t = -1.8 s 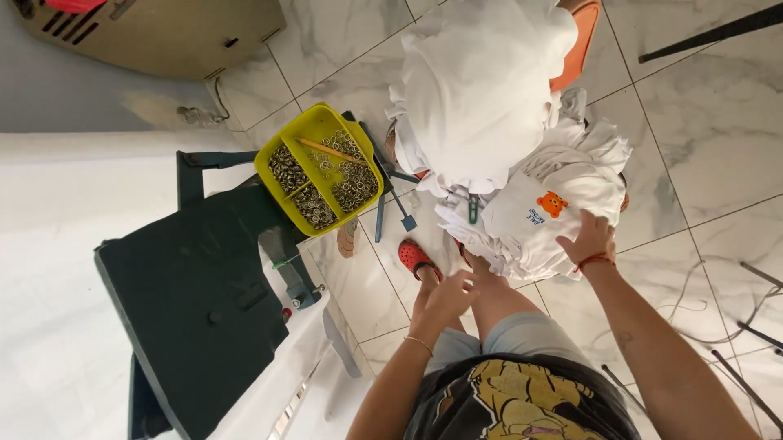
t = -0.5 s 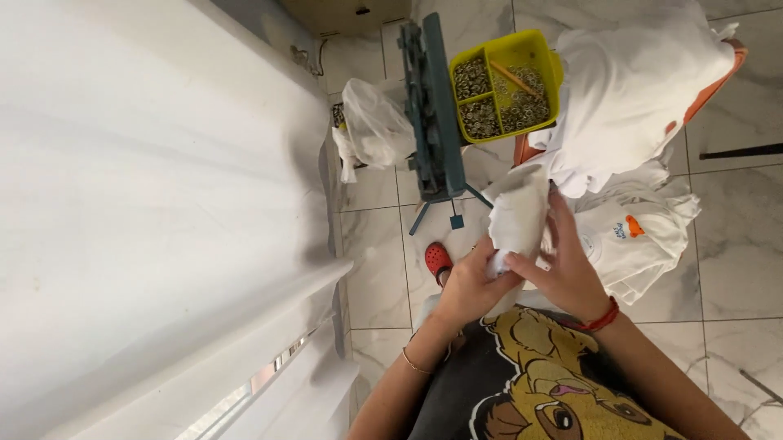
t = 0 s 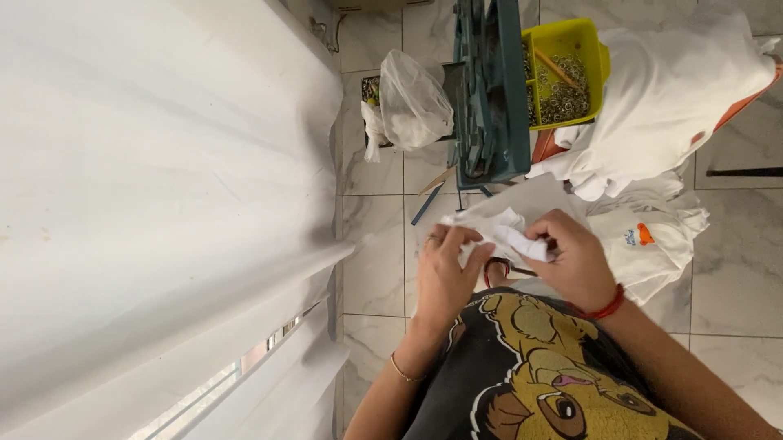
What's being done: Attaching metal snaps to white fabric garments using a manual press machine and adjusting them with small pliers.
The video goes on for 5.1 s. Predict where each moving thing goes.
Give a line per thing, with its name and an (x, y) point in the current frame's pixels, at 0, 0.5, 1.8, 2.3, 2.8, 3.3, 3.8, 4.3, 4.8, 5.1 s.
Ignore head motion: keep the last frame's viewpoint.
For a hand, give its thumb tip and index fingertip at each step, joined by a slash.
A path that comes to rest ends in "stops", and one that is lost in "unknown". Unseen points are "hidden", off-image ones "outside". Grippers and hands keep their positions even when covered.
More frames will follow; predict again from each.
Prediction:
white baby garment with orange bear print: (508, 227) (496, 232) (464, 230) (463, 208) (447, 209) (431, 218) (445, 214) (460, 230) (455, 199) (447, 194)
left hand: (489, 247)/(482, 238) (472, 237)/(471, 222) (467, 249)/(456, 250) (470, 237)/(455, 237) (458, 244)/(446, 251) (453, 218)/(446, 225) (458, 219)/(458, 219) (455, 211)/(464, 215) (451, 182)/(453, 187) (447, 182)/(449, 185)
right hand: (518, 249)/(525, 237) (541, 130)/(541, 135) (478, 188)/(484, 208) (485, 147)/(489, 162) (559, 99)/(553, 106) (515, 134)/(515, 130) (451, 185)/(462, 170) (479, 214)/(480, 205) (471, 179)/(479, 175) (471, 175)/(479, 173)

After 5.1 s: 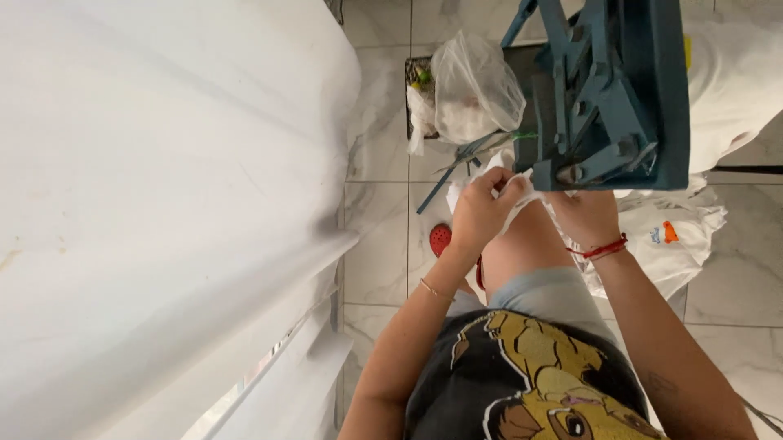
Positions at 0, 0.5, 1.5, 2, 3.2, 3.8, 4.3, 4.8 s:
white baby garment with orange bear print: (511, 196) (514, 197) (543, 226) (567, 231) (541, 229) (546, 229) (546, 232) (538, 240)
left hand: (517, 183)/(515, 186) (517, 187)/(513, 190) (526, 208)/(525, 218) (569, 228)/(564, 238) (531, 215)/(540, 224) (531, 207)/(533, 226) (536, 213)/(537, 231) (540, 220)/(538, 222)
right hand: (540, 175)/(547, 172) (543, 193)/(553, 187) (550, 248)/(551, 246) (598, 33)/(605, 45) (564, 185)/(563, 191) (624, 92)/(618, 101) (641, 89)/(639, 92) (556, 157)/(553, 152)

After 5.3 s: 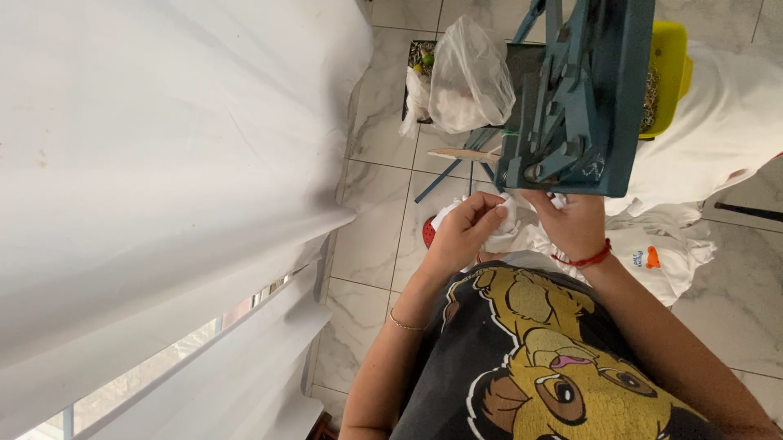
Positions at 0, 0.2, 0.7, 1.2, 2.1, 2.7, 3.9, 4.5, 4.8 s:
white baby garment with orange bear print: (511, 220) (508, 217) (502, 189) (493, 180) (492, 202) (534, 238) (539, 243) (464, 258) (461, 204)
left hand: (503, 214)/(508, 212) (504, 208)/(505, 208) (498, 176)/(493, 182) (495, 179)/(492, 184) (503, 203)/(504, 196) (521, 222)/(524, 221) (539, 238)/(531, 239) (453, 218)/(448, 207) (465, 265)/(460, 245)
right hand: (520, 188)/(524, 173) (521, 209)/(520, 202) (518, 164)/(527, 163) (517, 157)/(528, 160) (514, 228)/(533, 230) (559, 240)/(552, 228) (557, 236)/(551, 233) (513, 284)/(491, 283) (462, 234)/(460, 213)

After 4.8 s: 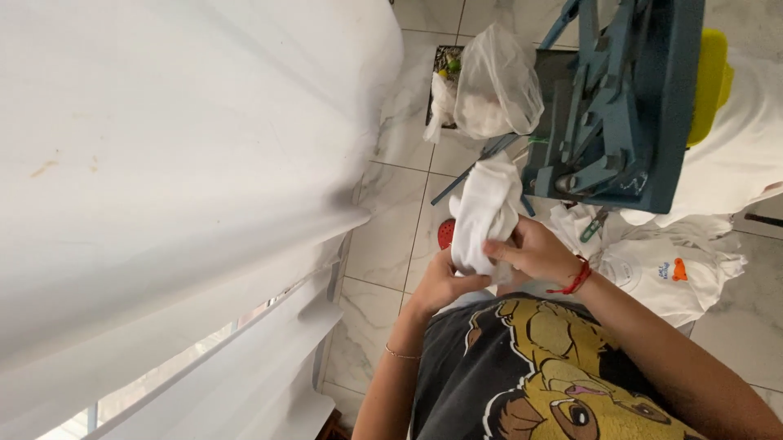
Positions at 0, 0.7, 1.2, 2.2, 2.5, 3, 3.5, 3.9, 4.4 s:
white baby garment with orange bear print: (485, 218) (461, 267) (499, 259) (556, 245) (556, 242) (560, 242) (524, 235) (522, 233) (529, 234)
left hand: (487, 279)/(482, 258) (496, 299)/(484, 249) (493, 291)/(499, 261) (550, 280)/(541, 250) (557, 276)/(556, 255) (567, 276)/(558, 265) (548, 259)/(543, 248) (536, 253)/(530, 242) (544, 254)/(534, 244)
right hand: (485, 249)/(483, 227) (482, 299)/(468, 283) (506, 276)/(514, 257) (565, 277)/(565, 266) (566, 275)/(557, 262) (574, 264)/(565, 258) (602, 107)/(600, 104) (571, 185)/(563, 173) (549, 208)/(539, 187)

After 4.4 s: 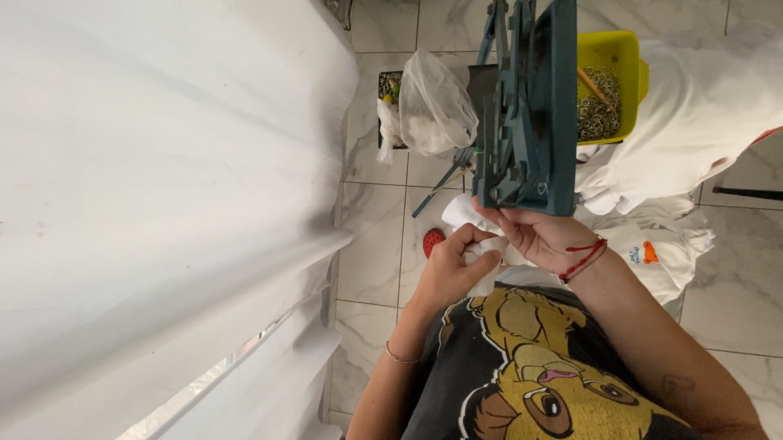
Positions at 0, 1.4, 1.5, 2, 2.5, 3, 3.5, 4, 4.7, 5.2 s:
white baby garment with orange bear print: (482, 241) (481, 246) (481, 247) (482, 247) (476, 246) (470, 247) (472, 250) (485, 250) (476, 211) (476, 206)
left hand: (497, 258)/(488, 249) (495, 261)/(489, 254) (495, 261)/(488, 255) (495, 262)/(489, 255) (493, 262)/(487, 255) (487, 266)/(481, 255) (491, 268)/(485, 257) (484, 259)/(481, 246) (479, 197)/(476, 199) (477, 197)/(472, 196)
right hand: (502, 212)/(489, 193) (587, 116)/(589, 117) (591, 118)/(589, 116) (590, 114)/(589, 109) (582, 133)/(570, 142) (518, 170)/(515, 183) (512, 179)/(517, 197) (502, 242)/(501, 243) (491, 185)/(499, 177) (490, 189)/(500, 177)

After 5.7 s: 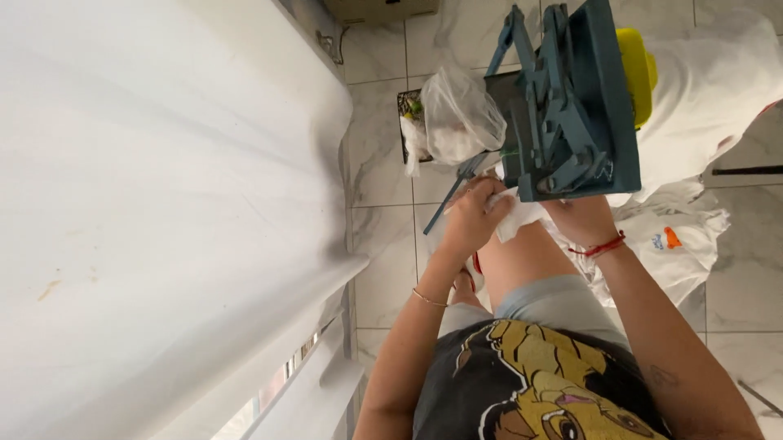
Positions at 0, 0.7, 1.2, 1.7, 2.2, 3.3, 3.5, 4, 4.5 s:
white baby garment with orange bear print: (514, 210) (533, 235) (518, 257) (524, 243) (525, 242) (486, 255) (489, 265) (475, 297) (451, 289)
left hand: (510, 200)/(504, 197) (571, 260)/(563, 253) (565, 272)/(554, 265) (568, 262)/(556, 256) (562, 256)/(551, 257) (528, 273)/(526, 271) (540, 303)/(532, 299) (512, 324)/(510, 323) (450, 310)/(436, 306)
right hand: (521, 200)/(531, 180) (572, 117)/(576, 125) (553, 166)/(565, 182) (537, 195)/(531, 189) (599, 107)/(597, 109) (538, 225)/(532, 213) (530, 283)/(514, 285) (493, 294)/(488, 288) (510, 291)/(520, 283)

